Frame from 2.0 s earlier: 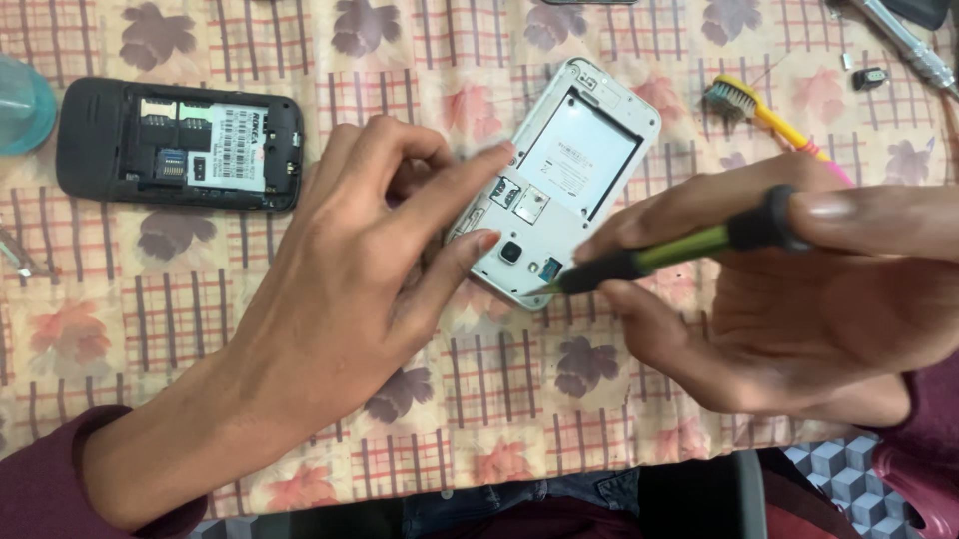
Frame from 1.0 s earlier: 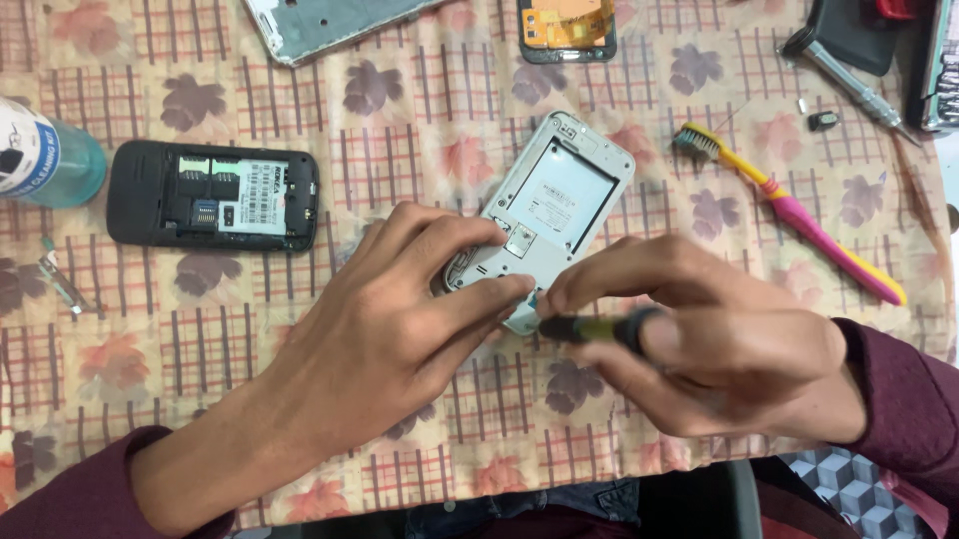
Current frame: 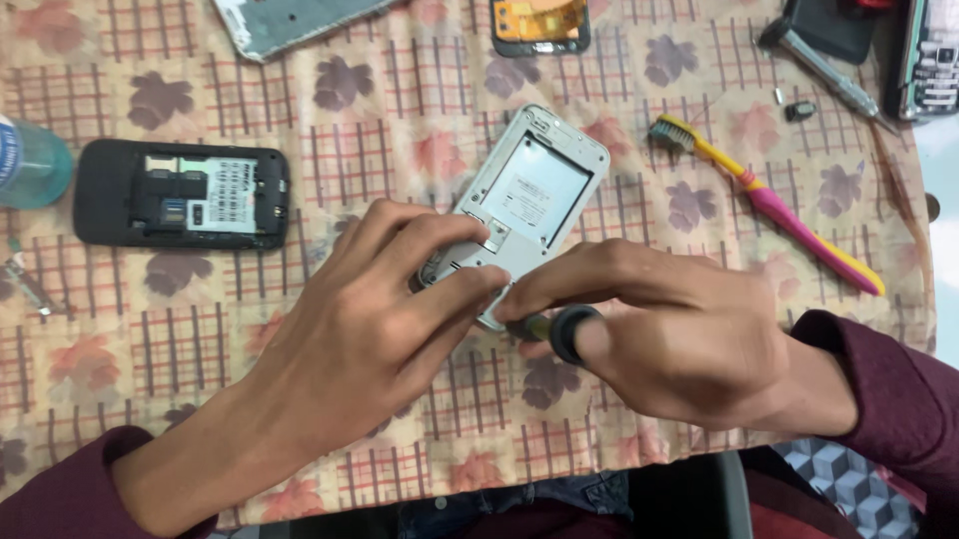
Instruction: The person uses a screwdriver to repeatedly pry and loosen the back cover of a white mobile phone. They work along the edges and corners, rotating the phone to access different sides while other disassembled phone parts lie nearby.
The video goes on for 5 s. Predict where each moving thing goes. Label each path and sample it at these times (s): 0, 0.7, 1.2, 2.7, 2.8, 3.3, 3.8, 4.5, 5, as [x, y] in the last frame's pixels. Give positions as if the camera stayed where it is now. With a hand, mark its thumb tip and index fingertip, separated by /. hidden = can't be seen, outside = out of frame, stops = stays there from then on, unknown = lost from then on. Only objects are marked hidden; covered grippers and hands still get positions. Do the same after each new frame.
white smartphone: [517, 216] [517, 215] [506, 211] [477, 247] [477, 245] [480, 235] [480, 230] stops
green and black screwdriver: [539, 326] [562, 312] [684, 239] [649, 108] [653, 108] [637, 155] [631, 156] [690, 96] [698, 107]
left hand: [481, 331]/[488, 280] [484, 329]/[491, 283] [466, 335]/[479, 316] [465, 279]/[445, 247] [467, 283]/[456, 255] [457, 279]/[450, 227] [456, 279]/[458, 224] [463, 301]/[463, 240] [463, 308]/[464, 244]
right hand: [572, 339]/[588, 338] [562, 348]/[592, 294] [662, 280]/[636, 218] [642, 135]/[727, 36] [649, 134]/[734, 35] [617, 181]/[744, 74] [622, 184]/[783, 57] [670, 115]/outside [689, 131]/[790, 38]

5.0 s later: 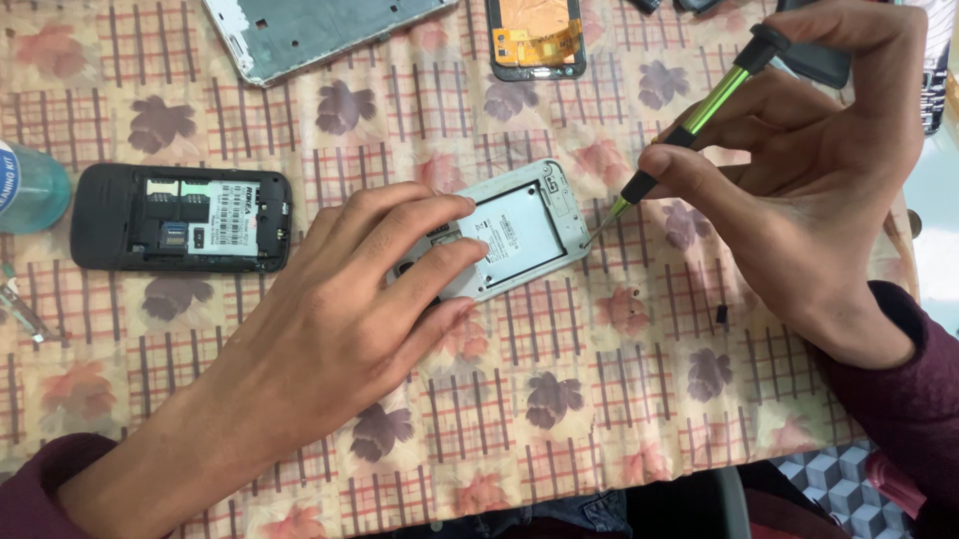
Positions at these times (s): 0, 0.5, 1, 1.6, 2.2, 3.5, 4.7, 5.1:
green and black screwdriver: [691, 126] [687, 121] [681, 122] [670, 151] [657, 192] [659, 220] [664, 160] [628, 237]
right hand: [683, 148]/[776, 61] [678, 148]/[771, 71] [674, 150]/[765, 70] [649, 194]/[711, 80] [641, 236]/[687, 114] [662, 245]/[716, 157] [649, 205]/[720, 78] [648, 265]/[665, 194]

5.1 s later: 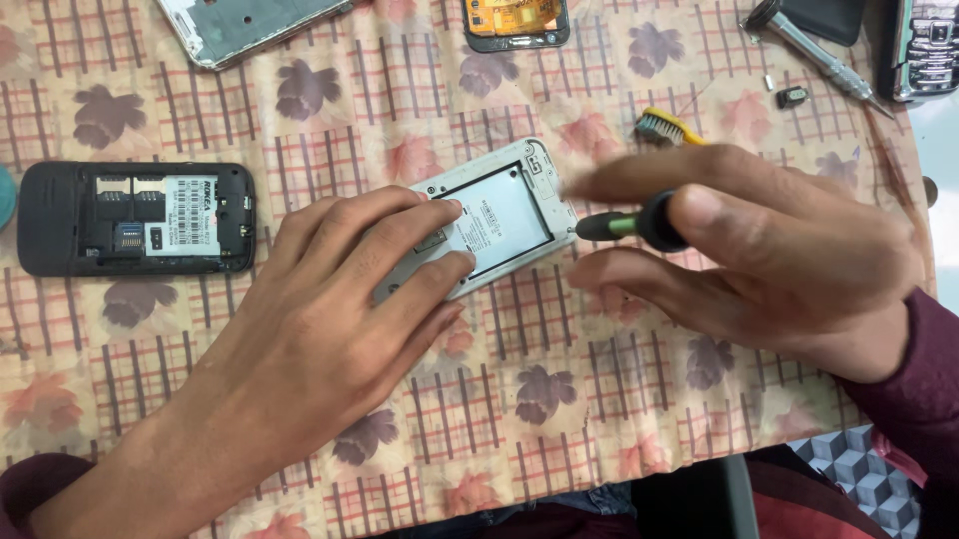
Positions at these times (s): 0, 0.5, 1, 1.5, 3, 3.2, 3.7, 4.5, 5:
white smartphone: [466, 225] [462, 225] [470, 216] [468, 220] [486, 272] stops
green and black screwdriver: [620, 226] [607, 223] [648, 163] [647, 209] [750, 128] [753, 131] [710, 135] [703, 142] [711, 157]
left hand: [452, 334]/[454, 265] [451, 331]/[454, 266] [450, 325]/[456, 262] [449, 329]/[455, 266] [465, 416]/[466, 199] [461, 405]/[467, 192] [461, 417]/[461, 199] [460, 418]/[464, 199] [459, 421]/[466, 210]
right hand: [643, 254]/[660, 179] [621, 265]/[635, 178] [617, 266]/[601, 204] [652, 258]/[652, 190] [684, 170]/[693, 131] [674, 169]/[684, 134] [653, 191]/[668, 135] [643, 194]/[670, 111] [666, 192]/[660, 143]

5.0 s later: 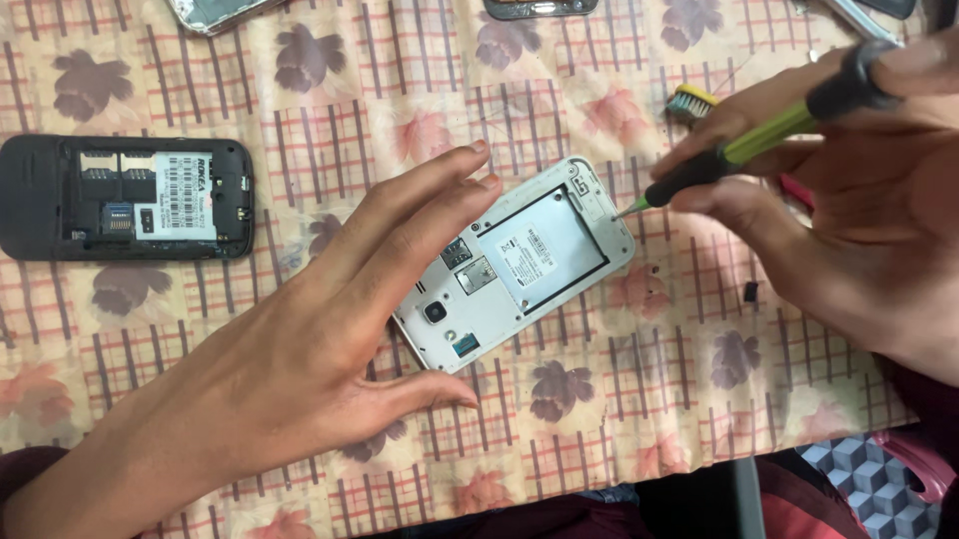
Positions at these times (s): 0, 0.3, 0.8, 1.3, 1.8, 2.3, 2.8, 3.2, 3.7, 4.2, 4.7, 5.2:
white smartphone: [511, 265] [509, 264] [512, 263] [509, 263] [513, 261] [511, 261] [509, 260] [509, 262] [510, 261] [513, 259] [512, 255] [452, 212]
green and black screwdriver: [754, 142] [742, 141] [752, 144] [745, 147] [750, 130] [738, 143] [763, 118] [748, 124] [753, 121] [751, 124] [753, 121] [857, 64]
left hand: [472, 418]/[483, 197] [469, 419]/[485, 202] [469, 420]/[487, 204] [468, 420]/[487, 206] [468, 416]/[485, 202] [469, 416]/[488, 208] [469, 410]/[493, 203] [470, 410]/[495, 207] [471, 412]/[493, 206] [471, 407]/[472, 189] [467, 392]/[463, 179] [457, 324]/[433, 174]
right hand: [699, 180]/[700, 126] [686, 176]/[712, 93] [704, 185]/[696, 126] [697, 198]/[731, 99] [712, 182]/[781, 69] [712, 186]/[797, 65] [708, 174]/[700, 109] [701, 180]/[685, 129] [701, 174]/[688, 120] [698, 179]/[685, 123] [714, 173]/[709, 111] [801, 103]/[793, 72]

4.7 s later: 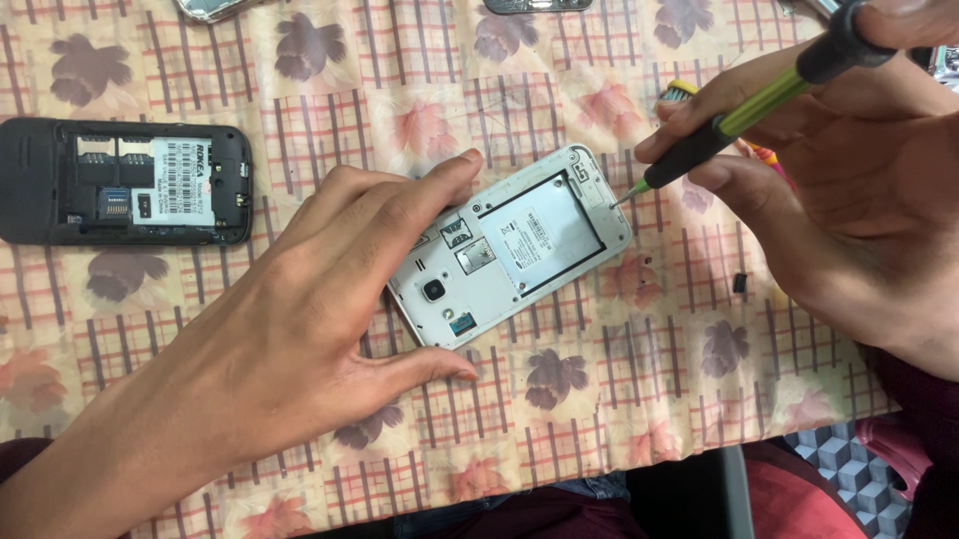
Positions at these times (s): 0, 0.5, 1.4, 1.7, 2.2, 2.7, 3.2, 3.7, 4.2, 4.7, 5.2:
white smartphone: [509, 247] [450, 203] [489, 229] [479, 235] [396, 94] [408, 90] [450, 140] [538, 222] stops
green and black screwdriver: [749, 114] [850, 59] [888, 31] [885, 47] [751, 112] [743, 123] [783, 107] [679, 211] [638, 230] [627, 230] [623, 299]
left hand: [463, 384]/[461, 169] [453, 316]/[431, 163] [422, 246]/[439, 242] [427, 255]/[428, 244] [356, 193]/[316, 41] [389, 225]/[339, 51] [421, 283]/[418, 141] [472, 338]/[489, 261] [468, 335]/[487, 263] [469, 339]/[485, 266] [469, 342]/[484, 272]
right hand: [710, 166]/[706, 103] [796, 97]/[788, 67] [818, 77]/[814, 44] [791, 98]/[786, 64] [716, 173]/[866, 3] [710, 182]/[844, 14] [716, 186]/[759, 65] [635, 253]/[749, 89] [602, 284]/[644, 180] [615, 279]/[659, 190] [664, 319]/[574, 298]

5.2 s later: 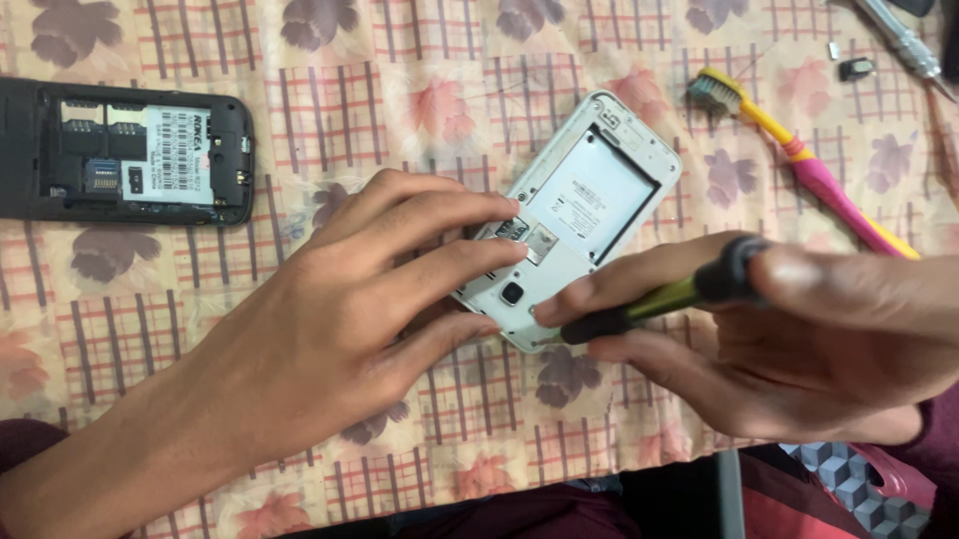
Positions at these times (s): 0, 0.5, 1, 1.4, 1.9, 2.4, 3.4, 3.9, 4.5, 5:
white smartphone: [565, 222] [563, 231] [569, 230] [569, 231] [569, 232] [568, 233] [570, 232] [565, 228] [574, 244] [580, 245]
green and black screwdriver: [653, 305] [580, 448] [586, 386] [604, 438] [601, 408] [579, 420] [758, 298] [844, 50] [829, 63] [823, 62]
left hand: [489, 343]/[508, 271] [494, 343]/[510, 269] [498, 348]/[521, 254] [500, 345]/[521, 252] [498, 349]/[519, 252] [500, 343]/[520, 253] [518, 391]/[508, 224] [510, 362]/[501, 248] [508, 371]/[501, 266] [513, 376]/[507, 218]
right hand: [700, 329]/[598, 300] [569, 522]/[588, 469] [623, 452]/[600, 425] [634, 494]/[597, 417] [636, 492]/[613, 446] [635, 504]/[624, 467] [704, 330]/[699, 309] [765, 102]/[869, 28] [753, 116]/outside [749, 119]/outside

